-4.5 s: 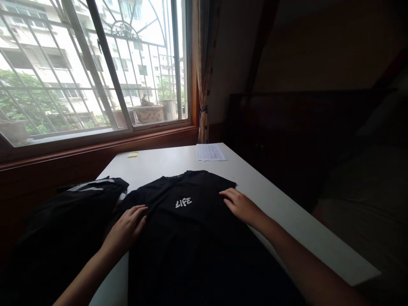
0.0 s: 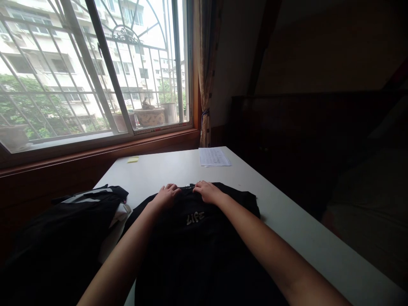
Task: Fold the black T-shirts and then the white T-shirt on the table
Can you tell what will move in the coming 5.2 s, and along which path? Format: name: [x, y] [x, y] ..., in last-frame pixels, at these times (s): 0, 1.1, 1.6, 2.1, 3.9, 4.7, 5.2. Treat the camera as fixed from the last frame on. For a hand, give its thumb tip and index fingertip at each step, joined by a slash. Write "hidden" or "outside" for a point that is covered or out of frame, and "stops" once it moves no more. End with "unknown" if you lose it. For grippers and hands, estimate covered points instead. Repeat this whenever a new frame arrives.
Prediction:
left hand: [173, 199]/[181, 193] [167, 198]/[175, 192] [170, 192]/[171, 185] [163, 188]/[164, 187] [171, 194]/[174, 191] [175, 193]/[176, 186] [168, 197]/[170, 189]
right hand: [202, 194]/[194, 193] [206, 190]/[202, 188] [207, 186]/[204, 181] [208, 186]/[204, 179] [208, 186]/[205, 184] [206, 187]/[202, 183] [202, 189]/[200, 181]

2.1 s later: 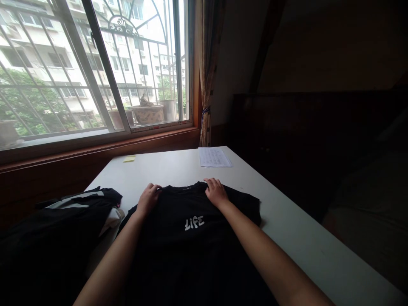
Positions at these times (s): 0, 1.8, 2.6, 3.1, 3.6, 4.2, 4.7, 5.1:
left hand: [161, 191]/[162, 189] [168, 198]/[172, 194] [173, 197]/[175, 189] [166, 200]/[168, 191] [163, 187]/[163, 186] [165, 187]/[165, 188] stops
right hand: [208, 189]/[204, 181] [209, 189]/[205, 187] [207, 190]/[202, 185] [202, 192]/[200, 184] [205, 182]/[203, 180] stops

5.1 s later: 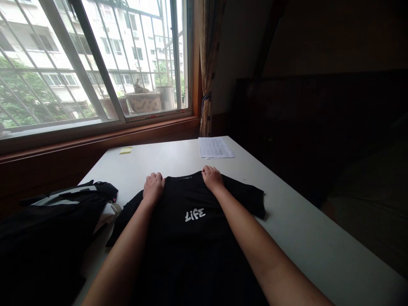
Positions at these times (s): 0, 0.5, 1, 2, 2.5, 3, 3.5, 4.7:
black T-shirt with white LIFE print: [196, 241] [196, 241] [195, 243] [194, 244] [194, 245] [195, 260] [198, 287] [196, 273]
left hand: [164, 178]/[162, 180] [165, 181]/[168, 181] [168, 185]/[170, 179] [167, 187]/[170, 179] [165, 190]/[168, 181] [165, 199]/[168, 188] [162, 213]/[167, 208] [164, 208]/[162, 194]
right hand: [203, 173]/[203, 173] [204, 174]/[202, 174] [201, 180]/[199, 174] [202, 181]/[200, 175] [203, 184]/[201, 177] [209, 195]/[207, 186] [213, 209]/[210, 197] [213, 196]/[212, 183]

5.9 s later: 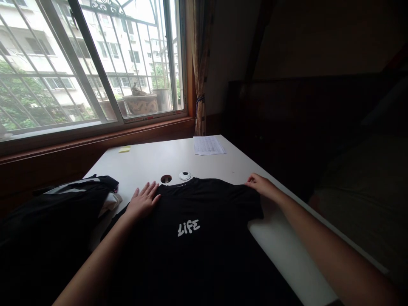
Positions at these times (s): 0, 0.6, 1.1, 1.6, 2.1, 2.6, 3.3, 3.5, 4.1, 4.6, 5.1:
black T-shirt with white LIFE print: [189, 249] [189, 248] [189, 248] [192, 248] [193, 250] [192, 250] [194, 250] [194, 249] [193, 248] [192, 239] [192, 239]
right hand: [245, 183]/[248, 184] [237, 179]/[234, 176] [212, 192]/[212, 182] [220, 190]/[220, 180] [223, 190]/[222, 180] [224, 191]/[223, 181] [228, 192]/[227, 182] [229, 192]/[229, 182] [204, 179]/[207, 178] [205, 172]/[206, 172] [206, 173]/[206, 173]

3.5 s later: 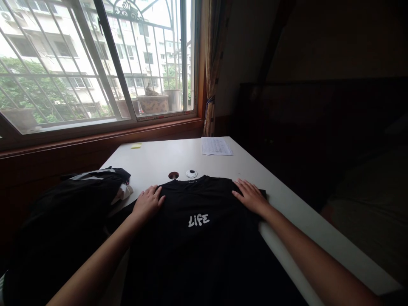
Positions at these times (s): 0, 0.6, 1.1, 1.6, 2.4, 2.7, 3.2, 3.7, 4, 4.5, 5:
black T-shirt with white LIFE print: [197, 243] [197, 242] [196, 233] [196, 233] [196, 235] stops
left hand: [163, 197]/[161, 188] [168, 183]/[167, 183] [166, 177]/[167, 178] [159, 184]/[163, 182] [122, 234]/[129, 220] [118, 227]/[126, 219] [141, 217]/[145, 206] [146, 197]/[145, 187] [142, 196]/[143, 189] [130, 197]/[138, 189] [132, 197]/[137, 194]
right hand: [234, 192]/[235, 183] [210, 178]/[213, 177] [212, 171]/[213, 171] [212, 173]/[213, 173] [149, 244]/[148, 230] [149, 270]/[141, 251] [154, 289]/[141, 268] [157, 293]/[142, 263] outside/[147, 276] outside/[151, 297] [209, 209]/[206, 193]

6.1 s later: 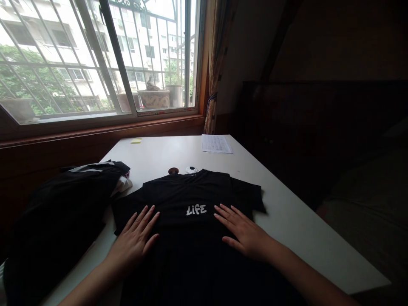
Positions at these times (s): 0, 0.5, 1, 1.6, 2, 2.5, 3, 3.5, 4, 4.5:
left hand: [156, 235]/[160, 213] [154, 238]/[158, 216] [180, 253]/[194, 234] [186, 255]/[198, 232] [184, 209]/[190, 195] unknown
right hand: [224, 240]/[214, 214] [229, 261]/[216, 228] outside/[195, 276] [241, 194]/[237, 189] [249, 185]/[254, 186] [259, 181]/[264, 180] [258, 184]/[261, 179] [241, 184]/[239, 174] [246, 187]/[245, 191] [247, 210]/[246, 210]

